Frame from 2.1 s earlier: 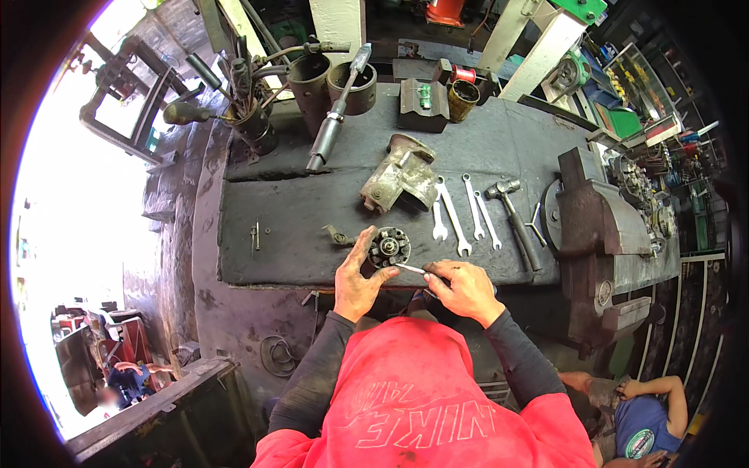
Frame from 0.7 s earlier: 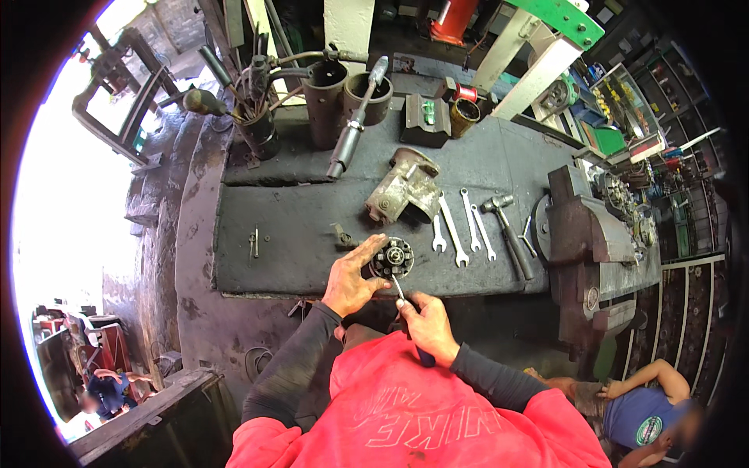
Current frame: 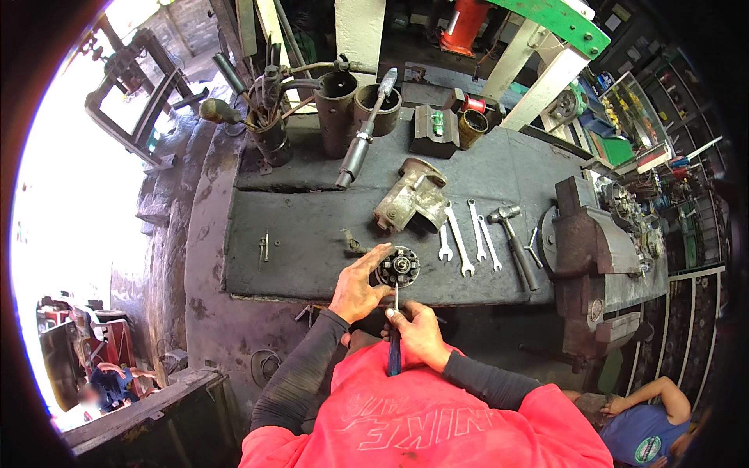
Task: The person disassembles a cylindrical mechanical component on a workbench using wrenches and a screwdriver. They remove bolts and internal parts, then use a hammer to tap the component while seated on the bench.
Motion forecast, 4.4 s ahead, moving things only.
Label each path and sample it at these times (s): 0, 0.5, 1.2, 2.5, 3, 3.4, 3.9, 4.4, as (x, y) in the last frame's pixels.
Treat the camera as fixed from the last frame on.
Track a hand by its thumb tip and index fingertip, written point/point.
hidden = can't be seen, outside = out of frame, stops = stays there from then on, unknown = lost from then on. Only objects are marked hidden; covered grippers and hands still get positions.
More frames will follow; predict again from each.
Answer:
blue-handled screwdriver: (396, 328) (399, 328) (398, 329) (396, 330) (462, 327) (448, 330) (440, 311) (432, 303)
left hand: (389, 291)/(390, 248) (389, 291)/(387, 247) (388, 291)/(386, 248) (385, 293)/(381, 247) (398, 296)/(376, 255) (401, 296)/(387, 250) (411, 289)/(379, 252) (405, 302)/(384, 252)
right hand: (389, 310)/(388, 313) (405, 293)/(409, 280) (407, 292)/(404, 279) (400, 320)/(395, 304) (460, 331)/(457, 330) (448, 335)/(445, 339) (439, 314)/(434, 306) (432, 305)/(427, 296)

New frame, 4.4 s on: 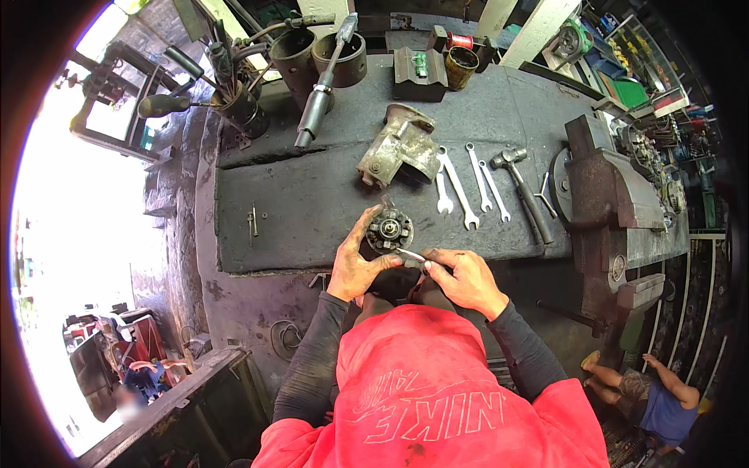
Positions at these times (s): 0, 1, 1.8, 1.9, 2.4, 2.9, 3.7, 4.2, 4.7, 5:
blue-handled screwdriver: (431, 263) (432, 257) (398, 281) (396, 279) (402, 287) (400, 300) stops
round brush holder plate: (389, 230) (395, 231) (411, 230) (411, 229) (411, 229) (407, 228) (395, 230) stops
left hand: (401, 264)/(374, 210) (406, 256)/(375, 218) (407, 255)/(396, 214) (406, 254)/(395, 213) (404, 254)/(393, 213) (402, 256)/(390, 211) (392, 260)/(379, 218) stops
right hand: (430, 266)/(425, 255) (431, 260)/(427, 253) (410, 273)/(405, 270) (408, 269)/(404, 265) (416, 261)/(422, 236) (408, 256)/(415, 239) (409, 256)/(406, 244) (412, 261)/(406, 249) (403, 261)/(409, 272) (415, 268)/(412, 256)

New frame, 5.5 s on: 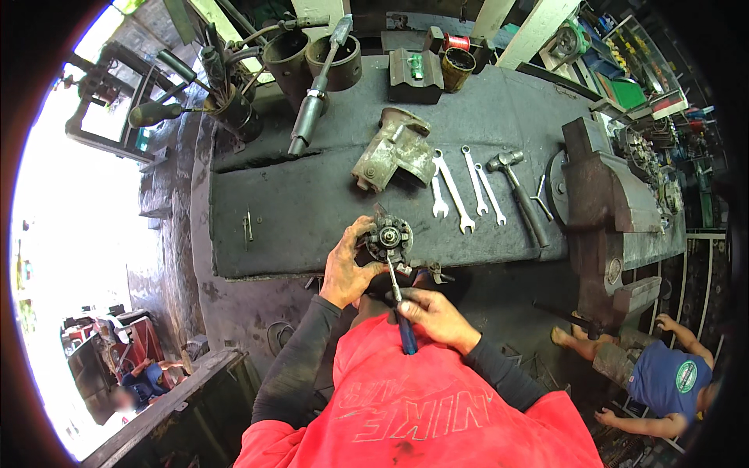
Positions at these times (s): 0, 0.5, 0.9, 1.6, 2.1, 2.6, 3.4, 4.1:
blue-handled screwdriver: (400, 307) (464, 305) (505, 207) (486, 202) stops
round brush holder plate: (389, 239) (386, 238) (389, 236) (386, 236) (389, 236) (390, 236) (419, 202) (458, 232)
left hand: (388, 267)/(370, 224) (391, 269)/(369, 229) (393, 255)/(385, 218) (394, 257)/(384, 220) (395, 257)/(386, 221) (394, 246)/(384, 210) (358, 216)/(360, 203) (383, 254)/(376, 228)
right hand: (400, 301)/(389, 295) (465, 311)/(466, 299) (498, 225)/(509, 201) (438, 248)/(440, 246) (412, 255)/(414, 262) (401, 265)/(412, 214) (409, 231)/(416, 177) (486, 219)/(443, 216)

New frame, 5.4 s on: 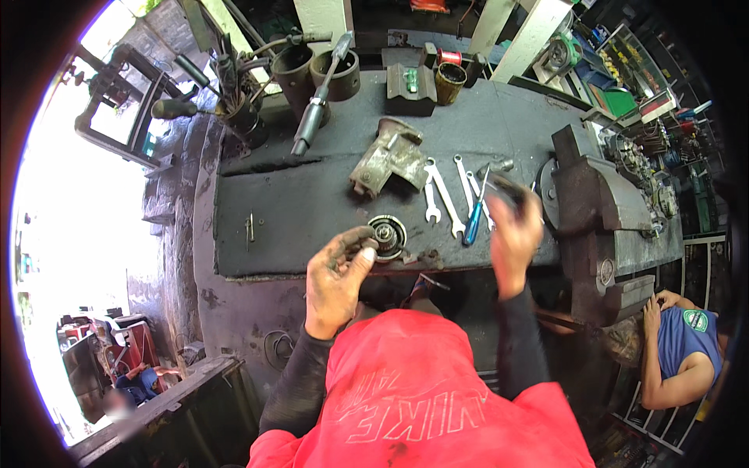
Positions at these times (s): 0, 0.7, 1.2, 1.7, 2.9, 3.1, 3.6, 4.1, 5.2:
round brush holder plate: (360, 248) (320, 263) (308, 238) stops
cylindrical starter motor body: (385, 238) (385, 238) (384, 241) (422, 252) (386, 245) (386, 245) (384, 247) (380, 247) (420, 250)
left hand: (370, 252)/(368, 231) (313, 259)/(314, 247) (373, 261)/(348, 225) (423, 270)/(414, 233) (402, 266)/(379, 223) (379, 274)/(353, 224) (386, 258)/(376, 233) (384, 259)/(365, 221) (443, 287)/(430, 237)
right hand: (483, 205)/(493, 196) (392, 279)/(408, 241) (389, 246)/(405, 227) (422, 267)/(441, 248) (432, 264)/(436, 260) (490, 303)/(489, 306) (501, 347)/(507, 349) (508, 303)/(507, 305) (531, 328)/(539, 329)

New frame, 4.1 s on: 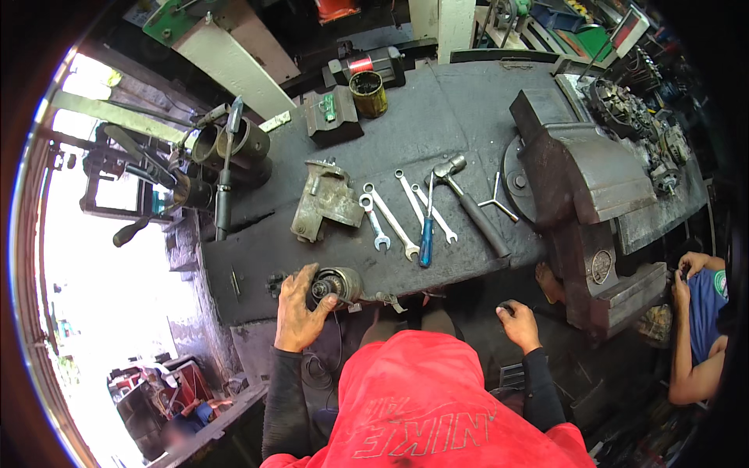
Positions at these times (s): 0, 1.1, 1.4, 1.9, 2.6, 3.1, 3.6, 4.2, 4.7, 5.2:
cylindrical starter motor body: (335, 287) (361, 289) (476, 270) (524, 240) (513, 231) (513, 240) (519, 224) (527, 220) (525, 219) (529, 214)
steel bench vise handle: hidden (559, 331) (535, 324) (644, 323) (559, 378) (564, 323) (607, 303) (635, 334) (511, 324) (565, 315)
left hand: (335, 300)/(313, 267) (386, 323)/(366, 275) (481, 316)/(480, 239) (526, 283)/(530, 207) (518, 275)/(517, 198) (514, 283)/(523, 199) (521, 272)/(530, 190) (527, 268)/(536, 184) (526, 266)/(536, 182) (525, 261)/(540, 180)
right hand: (499, 309)/(501, 309) (541, 324)/(553, 322) (511, 332)/(510, 322) (633, 319)/(629, 327) (535, 393)/(540, 370) (544, 323)/(545, 307) (598, 310)/(607, 295) (598, 359)/(620, 334) (489, 342)/(481, 322) (558, 306)/(562, 289)

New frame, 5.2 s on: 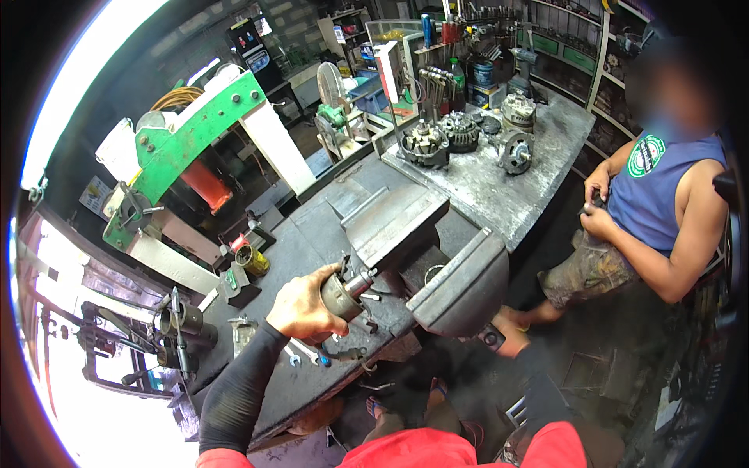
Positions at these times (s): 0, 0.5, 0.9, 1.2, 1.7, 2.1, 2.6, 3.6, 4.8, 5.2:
cylindrical starter motor body: (343, 294) (343, 291) (343, 291) (343, 291) (340, 294) (338, 295) (341, 294) (341, 294) (334, 294) (318, 282)
steel bench vise handle: (491, 339) (524, 293) (478, 372) (492, 338) (522, 288) (476, 348) (429, 387) (421, 388) (519, 269) (423, 346)
left hand: (343, 327)/(338, 267) (342, 325)/(339, 266) (340, 325)/(340, 268) (341, 326)/(342, 269) (339, 326)/(337, 269) (339, 327)/(337, 270) (340, 327)/(337, 270) (341, 326)/(335, 270) (336, 325)/(330, 267) (320, 292)/(322, 286)
right hand: (479, 337)/(475, 321) (537, 299)/(535, 273) (482, 389)/(460, 366) (480, 358)/(473, 336) (514, 311)/(501, 294) (485, 360)/(469, 347) (443, 396)/(426, 375) (444, 383)/(426, 361) (510, 311)/(500, 283) (431, 368)/(422, 328)

